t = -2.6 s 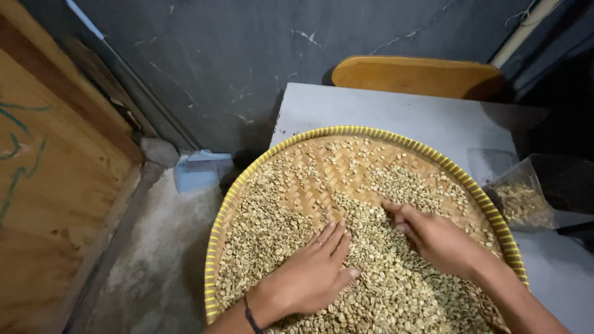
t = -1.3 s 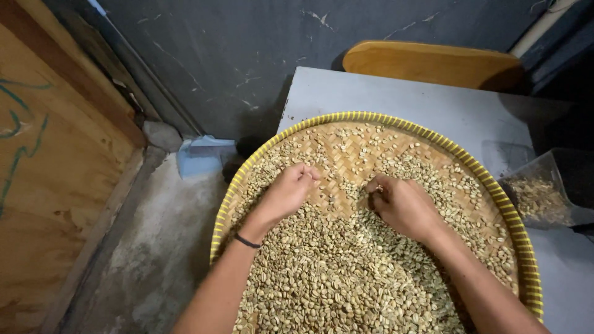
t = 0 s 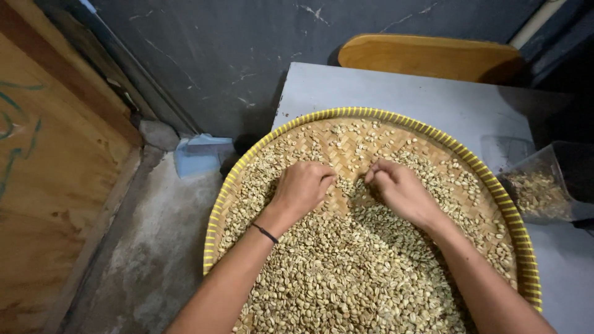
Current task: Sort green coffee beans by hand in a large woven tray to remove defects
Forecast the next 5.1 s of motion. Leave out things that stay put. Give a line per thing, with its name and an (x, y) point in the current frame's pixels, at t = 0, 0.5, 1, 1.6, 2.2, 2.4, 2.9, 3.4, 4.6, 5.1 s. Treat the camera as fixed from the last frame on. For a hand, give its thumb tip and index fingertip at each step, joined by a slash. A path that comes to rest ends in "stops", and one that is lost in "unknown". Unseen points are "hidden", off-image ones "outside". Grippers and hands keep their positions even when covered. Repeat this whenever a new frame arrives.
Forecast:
green coffee beans: (343, 255) (343, 255) (343, 256) (341, 255) (341, 255) (340, 254) (338, 256) (336, 259) (339, 274) (339, 266)
left hand: (332, 182)/(335, 183) (319, 168)/(324, 176) (315, 218)/(313, 218) (323, 199)/(322, 204) (301, 168)/(303, 167) (306, 170)/(308, 165) (304, 171)/(306, 172) (310, 180)/(306, 183) (317, 190)/(318, 203) (295, 235)/(303, 234)
right hand: (376, 182)/(363, 188) (361, 209)/(354, 206) (362, 203)/(356, 197) (350, 205)/(342, 199) (351, 213)/(356, 213) (352, 207)/(358, 203) (373, 195)/(362, 196) (338, 218)/(332, 216) (323, 242)/(325, 241) (342, 221)/(334, 213)

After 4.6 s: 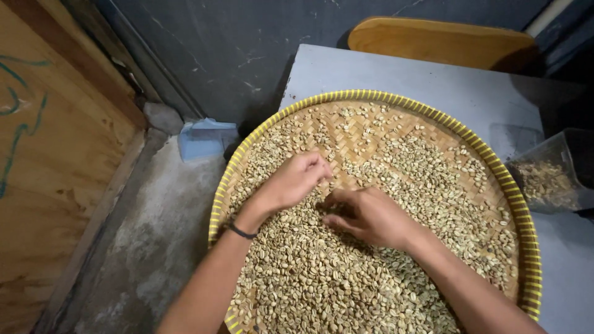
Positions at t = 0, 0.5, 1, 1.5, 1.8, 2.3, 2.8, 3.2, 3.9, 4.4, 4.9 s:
green coffee beans: (343, 252) (343, 245) (340, 249) (338, 252) (339, 250) (339, 244) (339, 247) (340, 244) (338, 243) (340, 245) (368, 260)
left hand: (325, 169)/(325, 182) (301, 213)/(309, 213) (297, 184)/(299, 190) (286, 175)/(297, 175) (287, 182)/(293, 180) (295, 184)/(298, 186) (289, 165)/(294, 176) (284, 184)/(289, 184) (294, 184)/(296, 190) (299, 173)/(303, 183) (353, 157)/(360, 165)
right hand: (328, 221)/(330, 221) (348, 202)/(339, 194) (324, 209)/(315, 204) (315, 211)/(306, 207) (331, 210)/(328, 206) (354, 182)/(339, 186) (325, 202)/(321, 195) (350, 184)/(348, 184) (330, 190)/(320, 180) (327, 192)/(328, 189) (370, 152)/(344, 178)

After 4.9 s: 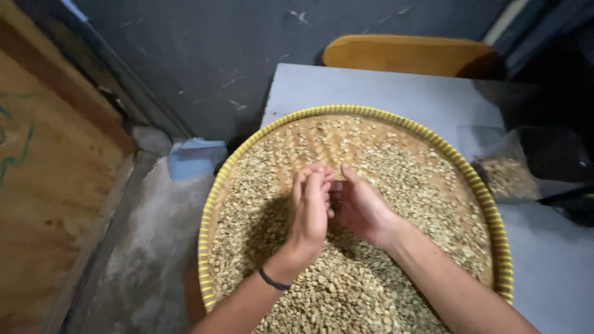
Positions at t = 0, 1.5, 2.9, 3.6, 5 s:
green coffee beans: (343, 260) (358, 261) (346, 252) (340, 248) (338, 245)
left hand: (322, 165)/(332, 172) (416, 236)/(415, 201) (330, 198)/(332, 170) (325, 196)/(329, 170) (323, 196)/(330, 171)
right hand: (342, 160)/(320, 186) (460, 196)/(450, 183) (365, 209)/(353, 209) (346, 185)/(345, 179) (355, 174)/(353, 174)

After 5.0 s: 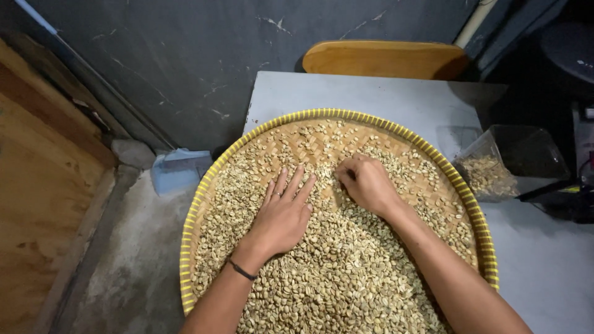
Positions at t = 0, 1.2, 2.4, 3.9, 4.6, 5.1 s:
green coffee beans: (325, 255) (327, 248) (325, 243) stops
left hand: (305, 206)/(312, 180) (330, 175)/(330, 176) (329, 179)/(336, 176) (331, 188)/(334, 190) (308, 161)/(308, 168) (307, 189)/(312, 188)
right hand: (339, 181)/(337, 181) (352, 182)/(343, 178) (362, 170)/(355, 170) (367, 170)/(356, 176) (343, 199)/(337, 198) (336, 204)/(343, 200)

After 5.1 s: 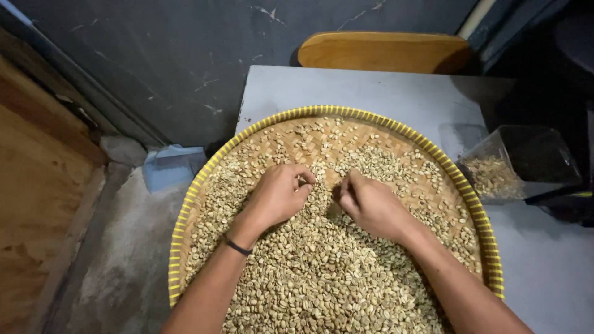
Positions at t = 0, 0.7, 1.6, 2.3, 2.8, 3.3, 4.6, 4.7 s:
left hand: (305, 195)/(310, 193) (310, 193)/(315, 194) (300, 191)/(304, 190) (299, 194)/(306, 195) (312, 210)/(316, 210) (310, 195)/(307, 200) (305, 220)/(299, 223) (305, 211)/(300, 217)
right hand: (336, 211)/(343, 206) (348, 198)/(340, 195) (346, 191)/(346, 193) (324, 205)/(320, 204) (354, 185)/(348, 186) (336, 198)/(326, 211) (351, 171)/(352, 177) (352, 175)/(347, 176)

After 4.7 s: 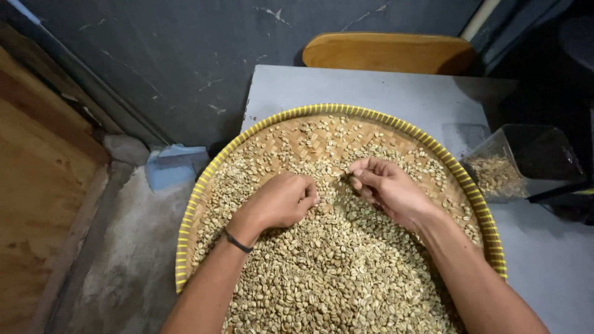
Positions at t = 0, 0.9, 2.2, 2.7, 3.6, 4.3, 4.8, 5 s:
left hand: (309, 208)/(304, 214) (311, 224)/(318, 225) (308, 211)/(317, 206) (308, 197)/(308, 203) (308, 179)/(316, 186) (297, 185)/(293, 178) (307, 198)/(310, 201) (301, 173)/(309, 170)
right hand: (355, 172)/(351, 173) (346, 201)/(344, 201) (344, 214)/(336, 213) (341, 206)/(332, 210) (336, 205)/(345, 205) (376, 173)/(364, 168) (339, 213)/(337, 215) (347, 210)/(344, 207)

